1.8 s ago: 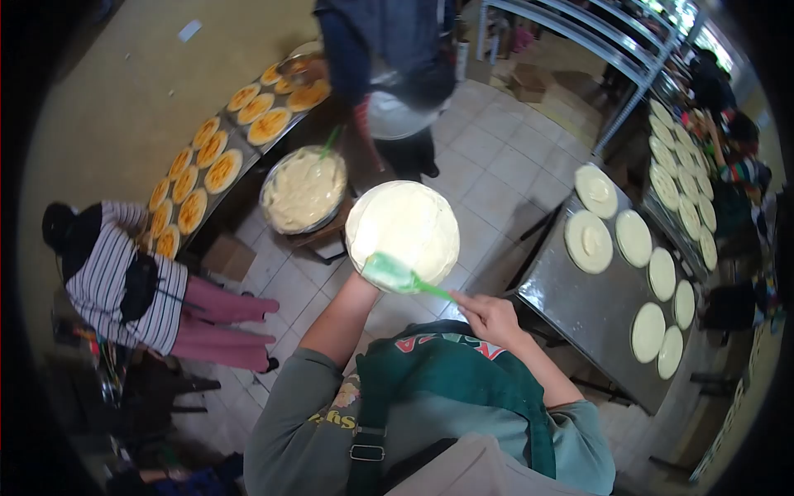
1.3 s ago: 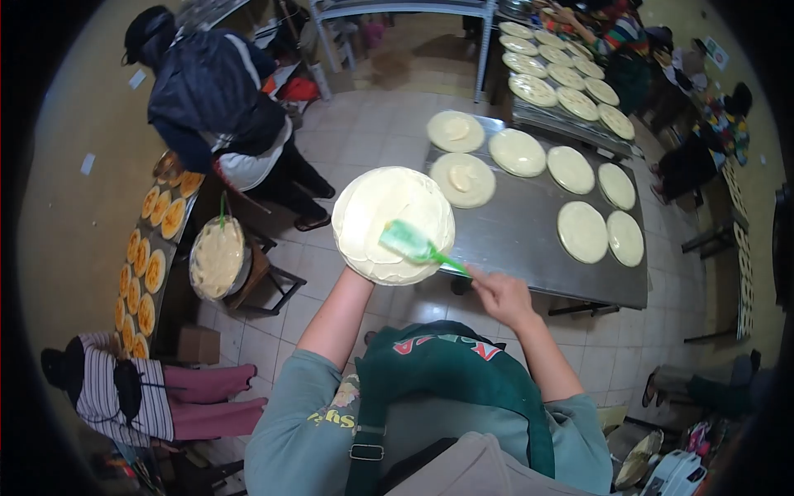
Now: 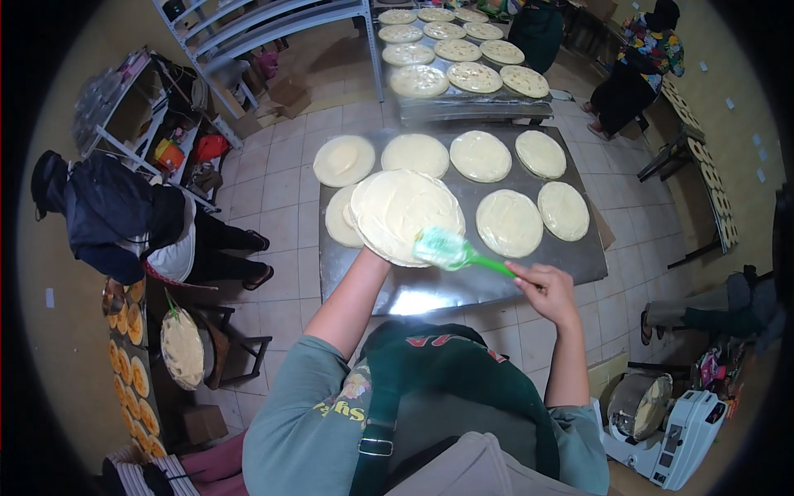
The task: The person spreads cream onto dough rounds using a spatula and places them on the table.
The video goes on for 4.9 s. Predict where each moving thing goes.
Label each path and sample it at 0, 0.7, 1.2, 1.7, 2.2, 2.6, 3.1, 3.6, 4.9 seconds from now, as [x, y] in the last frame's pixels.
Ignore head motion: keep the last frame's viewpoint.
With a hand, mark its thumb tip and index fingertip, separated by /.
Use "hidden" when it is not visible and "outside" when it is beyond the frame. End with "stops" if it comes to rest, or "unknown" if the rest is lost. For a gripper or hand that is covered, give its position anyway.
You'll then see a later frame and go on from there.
green spatula: [466, 255] [379, 170] [427, 161] [483, 177] [487, 200] [472, 220] [517, 216] [501, 195] [430, 188]
cream-topped dough round: [407, 217] [289, 90] [279, 49] [386, 1] [428, 68] [428, 98] [450, 166] [454, 180] [454, 180]
cream-topped dough round: [347, 216] [347, 216] [347, 216] [347, 216] [347, 216] [347, 216] [347, 216] [347, 216] [403, 204]
left hand: [396, 187]/[420, 178] [371, 172]/[395, 164] [360, 176]/[386, 169] [371, 177]/[395, 171] [374, 176]/[395, 170] [383, 174]/[400, 167] [404, 213]/[422, 209] [344, 245]/[355, 251] [352, 200]/[384, 182]
right hand: [524, 282]/[515, 265] [441, 215]/[416, 189] [481, 201]/[465, 177] [535, 207]/[524, 188] [538, 225]/[527, 213] [514, 246]/[505, 234] [551, 248]/[541, 237] [536, 229]/[528, 220] [472, 226]/[459, 207]

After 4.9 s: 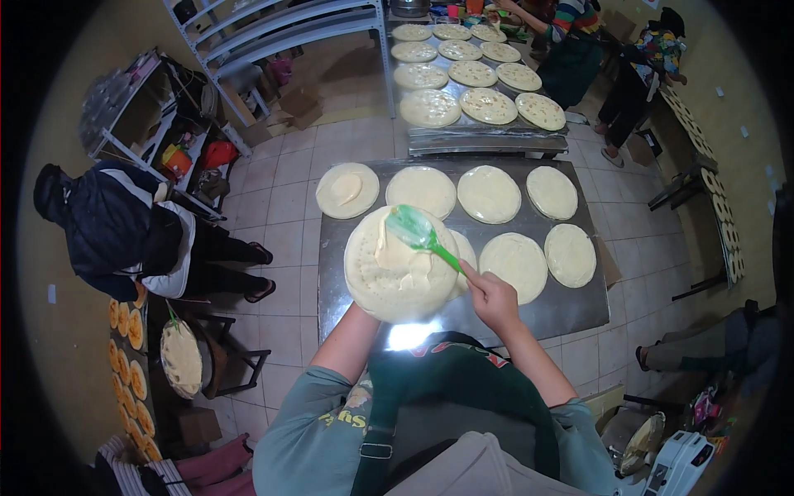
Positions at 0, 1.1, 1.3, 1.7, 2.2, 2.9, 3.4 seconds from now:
green spatula: [432, 242] [469, 233] [437, 267] [457, 242] [416, 249] [462, 238] [406, 297]
cream-topped dough round: [401, 263] [393, 247] [385, 246] [390, 249] [402, 254] [418, 260] [414, 247]
left hand: [348, 256]/[383, 236] [384, 233]/[414, 226] stops
right hand: [472, 285]/[460, 265] [493, 281]/[487, 260] [480, 307]/[471, 286] [490, 287]/[483, 267] [460, 283]/[451, 267] [489, 279]/[482, 260] [461, 315]/[446, 296]

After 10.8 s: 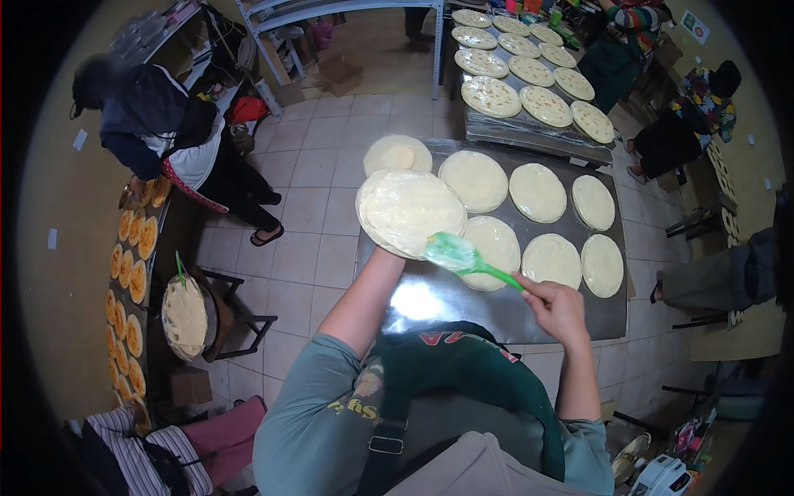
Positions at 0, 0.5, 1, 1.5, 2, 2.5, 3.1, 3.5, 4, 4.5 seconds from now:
green spatula: [475, 263] [509, 248] [492, 258] [426, 222] [449, 203] [500, 187] [489, 206] [488, 206] [532, 282] [542, 322]
cream-topped dough round: hidden hidden [419, 214] [436, 232] [433, 248] hidden hidden hidden hidden [459, 262]
right hand: [525, 294]/[514, 275] [548, 288]/[541, 267] [547, 285]/[538, 267] [503, 256]/[480, 232] [517, 252]/[504, 220] [549, 230]/[541, 213] [547, 241]/[538, 226] [541, 245]/[533, 226] [562, 323]/[555, 306] [570, 358]/[559, 346]

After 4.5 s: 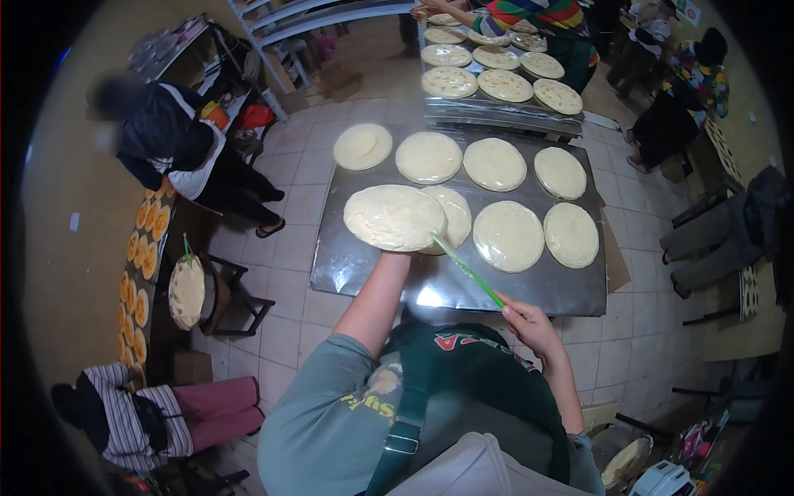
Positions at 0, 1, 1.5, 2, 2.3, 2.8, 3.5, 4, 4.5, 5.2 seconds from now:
green spatula: [465, 268] [454, 230] [453, 195] [452, 221] [453, 229] [442, 225] [478, 260] [482, 220] [475, 213] [477, 221]
cream-topped dough round: [395, 218] [358, 218] stops
cream-topped dough round: [362, 146] [362, 146] [362, 146] [362, 146] [370, 139] [348, 137] [423, 217] [440, 245] [439, 261] [430, 252]
left hand: [376, 208]/[398, 192] [330, 216]/[347, 209] [323, 192]/[325, 193] [349, 155]/[350, 159] [352, 144]/[353, 147] [323, 120]/[332, 119] [402, 179]/[430, 178] [434, 213]/[462, 216] [434, 224]/[464, 228] [420, 224]/[446, 223]
right hand: [501, 310]/[491, 299] [489, 266]/[486, 251] [471, 228]/[474, 215] [461, 252]/[468, 245] [460, 265]/[467, 254] [465, 265]/[465, 252] [517, 305]/[515, 281] [513, 266]/[512, 246] [503, 262]/[501, 240] [506, 274]/[504, 249]

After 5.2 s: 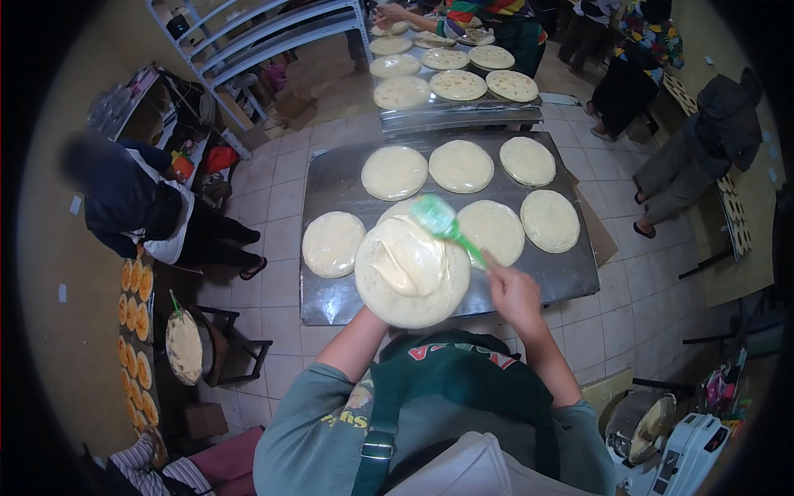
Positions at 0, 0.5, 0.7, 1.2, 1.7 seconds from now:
green spatula: [452, 231] [448, 237] [436, 250] [440, 253] [456, 247]
right hand: [491, 278]/[484, 253] [485, 283]/[478, 258] [473, 296]/[461, 274] [475, 299]/[463, 279] [490, 292]/[483, 270]

